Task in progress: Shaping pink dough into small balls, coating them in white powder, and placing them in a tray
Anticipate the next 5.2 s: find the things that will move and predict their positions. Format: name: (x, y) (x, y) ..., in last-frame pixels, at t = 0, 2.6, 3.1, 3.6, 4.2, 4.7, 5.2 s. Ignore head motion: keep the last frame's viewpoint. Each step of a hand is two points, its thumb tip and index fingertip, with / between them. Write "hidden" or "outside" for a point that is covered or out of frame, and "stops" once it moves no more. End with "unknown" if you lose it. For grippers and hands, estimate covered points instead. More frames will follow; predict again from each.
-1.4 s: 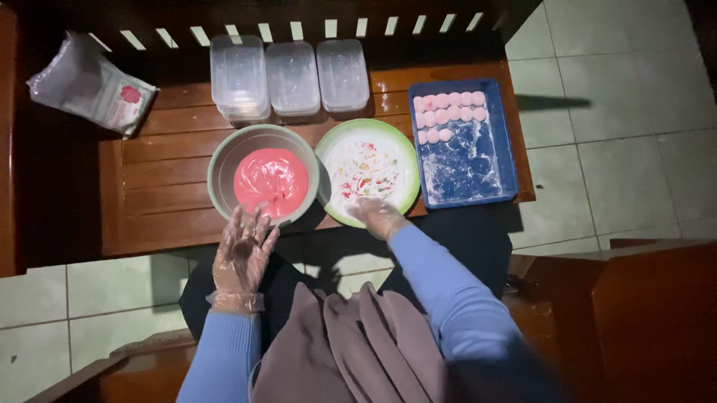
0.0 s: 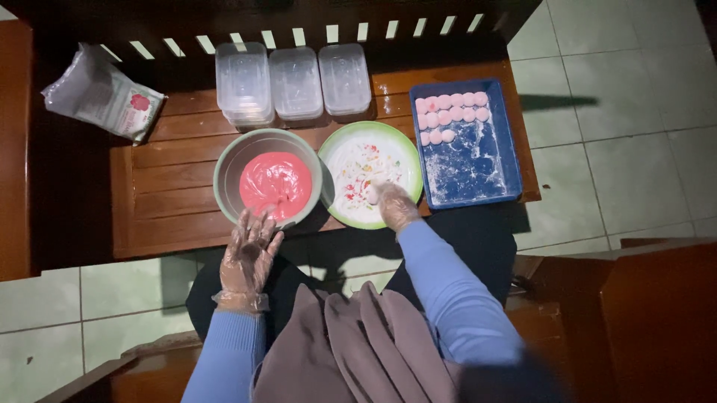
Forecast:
powder-coated pink dough ball: (373, 197) (471, 131) (451, 134) stops
right hand: (382, 200)/(383, 191) (461, 137)/(463, 128) (471, 141)/(471, 131) (345, 201)/(338, 190) (279, 200)/(278, 197) (280, 204)/(282, 200) (274, 196)/(271, 187)

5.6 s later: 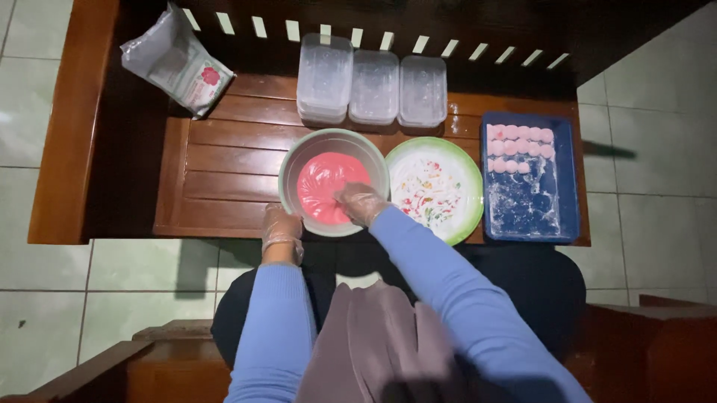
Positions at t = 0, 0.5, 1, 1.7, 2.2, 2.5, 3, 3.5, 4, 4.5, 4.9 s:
small piece of pink dough: hidden (353, 208) (351, 201) (345, 200) (349, 206) (361, 212) (415, 207) (423, 242) (471, 266) (501, 276) (392, 243)
left hand: (299, 220)/(289, 215) (294, 218)/(282, 213) (346, 206)/(342, 201) (349, 209)/(342, 202) (354, 211)/(354, 209) (347, 209)/(349, 208) (348, 193)/(345, 191) (409, 242)/(417, 242) (471, 271)/(457, 257) (499, 271)/(495, 267) (387, 242)/(381, 240)
right hand: (346, 212)/(338, 199) (352, 207)/(351, 207) (356, 205)/(349, 191) (347, 190)/(342, 178) (340, 213)/(336, 199) (355, 215)/(354, 212) (405, 218)/(408, 198) (440, 250)/(439, 237) (485, 276)/(485, 259) (501, 287)/(504, 273) (462, 248)/(456, 223)

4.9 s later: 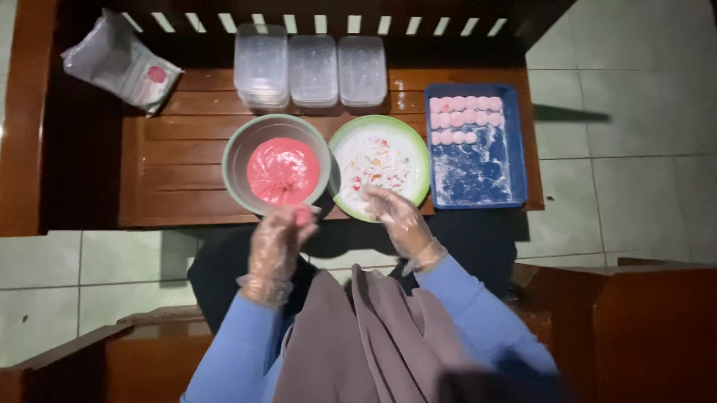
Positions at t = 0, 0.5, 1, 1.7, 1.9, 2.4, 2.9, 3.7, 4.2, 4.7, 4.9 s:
small piece of pink dough: (303, 215) (230, 215) (232, 211) (259, 209) (279, 217) (279, 225) (239, 222) (277, 225) (340, 222) (355, 221) (358, 216)
left hand: (296, 214)/(292, 213) (235, 214)/(230, 209) (232, 209)/(230, 205) (249, 211)/(254, 204) (283, 219)/(284, 210) (301, 226)/(292, 222) (241, 228)/(237, 223) (285, 230)/(281, 219) (325, 227)/(321, 210) (341, 228)/(335, 222) (334, 228)/(334, 219)
right hand: (366, 213)/(363, 191) (275, 185)/(279, 183) (275, 177)/(281, 173) (261, 185)/(263, 180) (281, 219)/(282, 210) (287, 227)/(288, 221) (278, 174)/(286, 170) (285, 227)/(280, 213) (336, 226)/(337, 207) (372, 215)/(369, 204) (380, 206)/(376, 193)

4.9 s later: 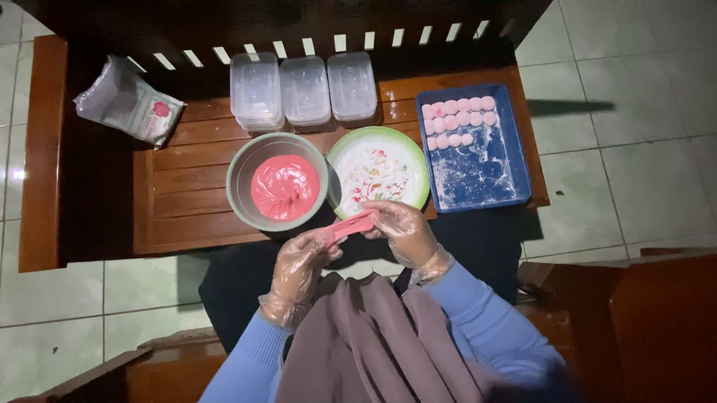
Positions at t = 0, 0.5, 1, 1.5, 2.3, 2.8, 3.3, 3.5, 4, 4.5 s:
small piece of pink dough: (350, 226) (333, 230) (348, 239) (339, 244) (350, 229) (338, 235) (353, 232) (349, 235) (336, 235) (355, 242)
left hand: (328, 240)/(328, 231) (334, 240)/(330, 227) (353, 257)/(334, 221) (359, 256)/(345, 233) (341, 249)/(335, 235) (351, 250)/(343, 227) (359, 249)/(348, 226) (355, 251)/(346, 245) (348, 261)/(346, 243) (346, 256)/(332, 224)
right hand: (369, 215)/(365, 203) (347, 245)/(345, 227) (351, 250)/(353, 228) (342, 249)/(343, 238) (374, 230)/(376, 203) (340, 256)/(333, 242) (347, 236)/(350, 223) (353, 239)/(356, 223) (341, 257)/(336, 247) (349, 249)/(351, 230)

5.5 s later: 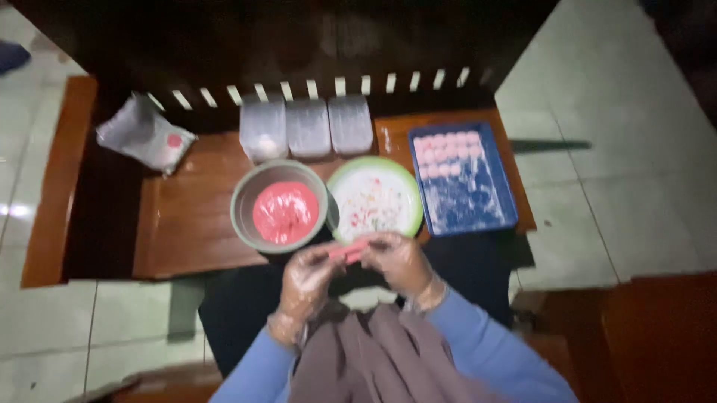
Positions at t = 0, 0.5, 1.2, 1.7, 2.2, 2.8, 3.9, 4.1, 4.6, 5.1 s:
small piece of pink dough: (348, 251) (354, 244) (343, 250) (356, 258) (346, 259) (359, 264) (357, 256) (356, 253) (357, 250) (346, 256)
left hand: (341, 258)/(340, 250) (319, 247)/(320, 243) (341, 258)/(337, 245) (350, 268)/(343, 264) (349, 265)/(345, 259) (364, 273)/(351, 246) (349, 254)/(348, 246) (342, 252)/(340, 246) (342, 252)/(338, 246) (342, 264)/(339, 252)
right hand: (361, 249)/(358, 242) (385, 233)/(386, 220) (361, 247)/(361, 228) (355, 260)/(362, 249) (358, 261)/(351, 253) (357, 268)/(359, 247) (361, 253)/(361, 243) (368, 246)/(366, 235) (362, 244)/(367, 239) (364, 253)/(367, 239)

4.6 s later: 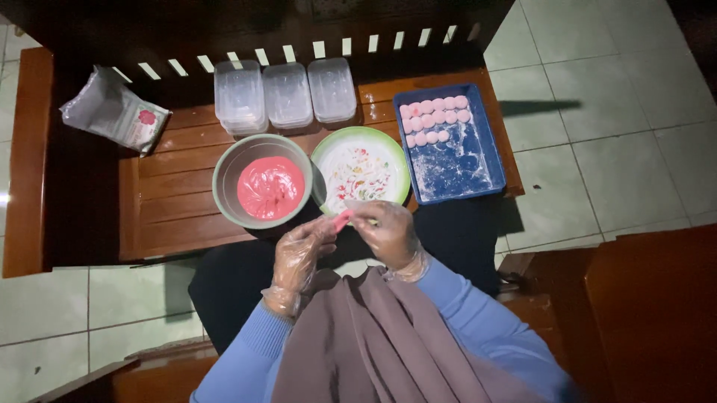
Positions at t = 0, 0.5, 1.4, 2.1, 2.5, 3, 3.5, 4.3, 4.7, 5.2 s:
small piece of pink dough: (341, 221) (331, 227) (337, 228) (336, 225) (336, 231) (342, 232) (333, 236) (340, 234) (348, 245) (367, 215)
left hand: (326, 223)/(323, 217) (326, 235)/(323, 223) (339, 235)/(330, 225) (333, 232)/(326, 230) (334, 236)/(327, 228) (338, 239)/(329, 228) (328, 237)/(326, 229) (337, 237)/(332, 228) (345, 253)/(344, 237) (328, 232)/(335, 208)
right hand: (343, 214)/(349, 209) (347, 223)/(349, 209) (338, 237)/(342, 218) (337, 229)/(340, 216) (335, 238)/(330, 223) (335, 242)/(334, 218) (346, 252)/(337, 212) (335, 251)/(330, 218) (337, 242)/(337, 230) (349, 220)/(352, 203)

